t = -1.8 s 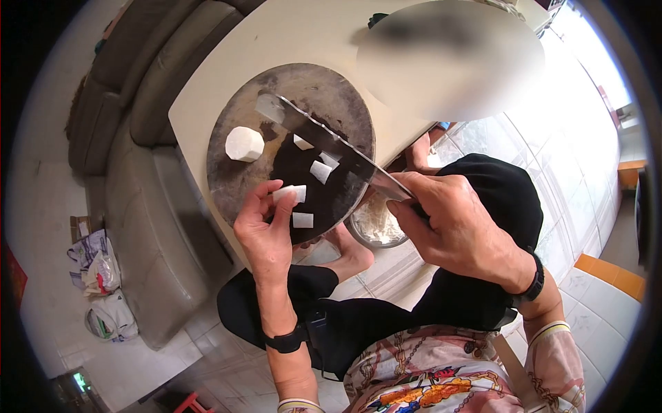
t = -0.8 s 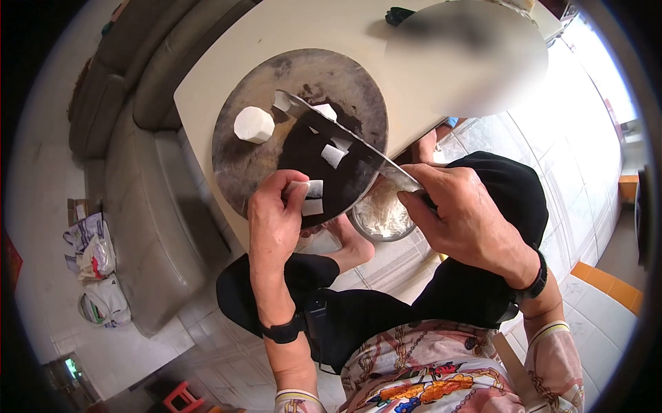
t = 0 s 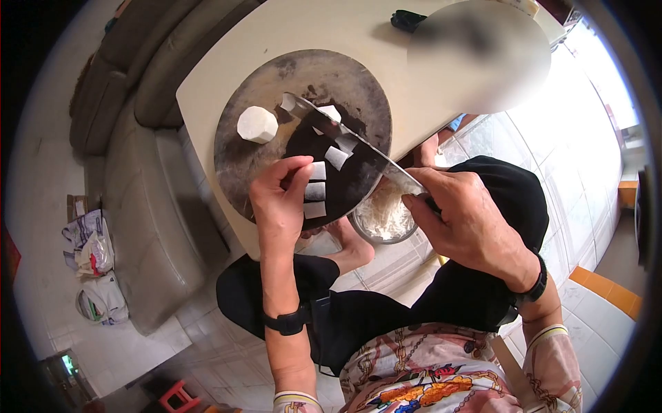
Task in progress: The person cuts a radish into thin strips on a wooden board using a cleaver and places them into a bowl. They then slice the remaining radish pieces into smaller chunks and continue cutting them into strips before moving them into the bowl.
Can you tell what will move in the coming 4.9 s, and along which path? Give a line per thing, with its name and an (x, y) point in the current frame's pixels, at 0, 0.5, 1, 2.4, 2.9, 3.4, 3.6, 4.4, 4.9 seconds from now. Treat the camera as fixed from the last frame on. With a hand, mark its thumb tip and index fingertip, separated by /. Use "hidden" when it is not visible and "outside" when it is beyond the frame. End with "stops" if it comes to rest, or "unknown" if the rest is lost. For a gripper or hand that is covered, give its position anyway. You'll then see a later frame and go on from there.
steel cleaver: (354, 139) (360, 130) (358, 136) hidden hidden hidden (375, 164) (388, 145) (397, 133)
thin white radish slice: (336, 157) (336, 157) (333, 151) hidden hidden hidden hidden hidden (313, 157)
thin white radish slice: (346, 144) (346, 144) (346, 144) hidden hidden hidden hidden hidden (315, 229)
left hand: (310, 167)/(307, 160) (329, 167)/(316, 143) (339, 160)/(326, 143) unknown

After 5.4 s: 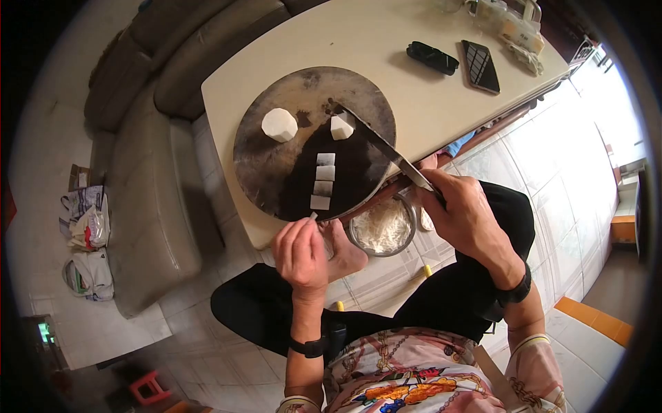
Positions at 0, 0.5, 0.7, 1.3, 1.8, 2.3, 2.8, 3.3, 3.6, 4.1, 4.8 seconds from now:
thin white radish slice: (313, 216) (293, 202) (294, 202) hidden hidden (297, 207) (297, 207) (297, 207) (297, 207) (297, 207) (301, 211)
left hand: (310, 224)/(310, 221) (296, 211)/(297, 206) (300, 213)/(298, 206) (318, 204)/(311, 193) (323, 194)/(309, 177) (318, 207)/(298, 188) (318, 207)/(298, 189) (315, 205)/(299, 185) (313, 205)/(298, 182) (308, 215)/(289, 193) (301, 221)/(291, 195)

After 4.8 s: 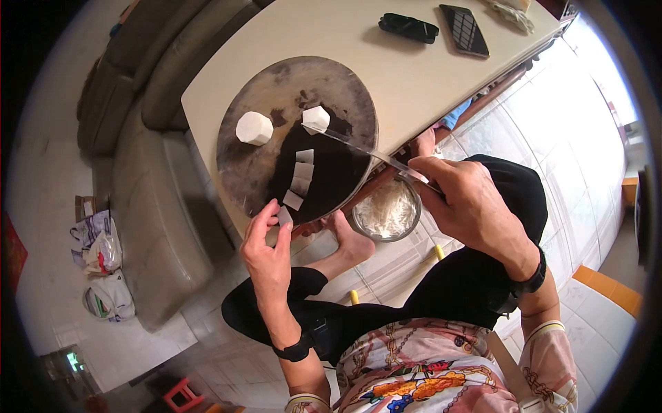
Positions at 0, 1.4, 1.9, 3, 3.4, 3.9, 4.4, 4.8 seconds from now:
steel cleaver: (362, 150) (365, 144) (366, 144) (311, 163) (321, 149) (318, 160) (311, 159) (300, 159)
thin white radish slice: (284, 217) (299, 168) (298, 170) hidden hidden hidden hidden hidden
angular white radish chunk: (316, 120) (316, 120) (316, 120) (316, 120) (316, 120) (319, 106) stops
left hand: (288, 225)/(274, 201) (311, 164)/(298, 145) (309, 167)/(293, 150) (314, 173)/(313, 160) (313, 171)/(311, 158) (315, 175)/(313, 161) stops
right hand: (422, 188)/(417, 172) (425, 183)/(418, 173) (427, 184)/(420, 173) (381, 184)/(376, 164) (397, 170)/(382, 156) (398, 179)/(390, 165) (383, 178)/(375, 160) (367, 177)/(363, 164)

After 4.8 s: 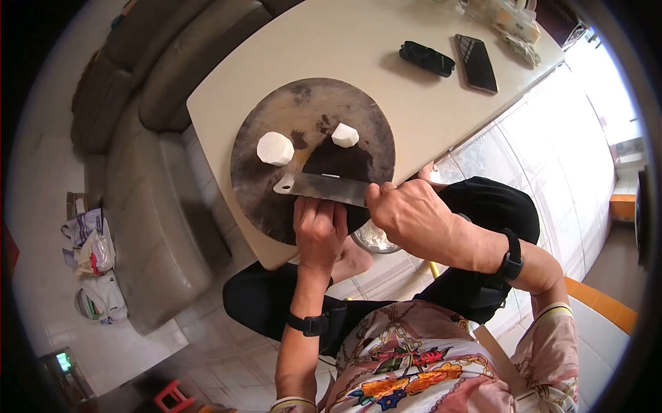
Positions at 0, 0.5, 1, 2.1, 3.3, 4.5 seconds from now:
steel cleaver: (329, 189) (326, 187) (323, 190) (306, 185) (339, 195) (344, 186)
right hand: (389, 210)/(387, 199) (387, 212)/(387, 202) (385, 213)/(384, 198) (365, 210)/(362, 201) (361, 220)/(363, 215) (384, 210)/(381, 201)

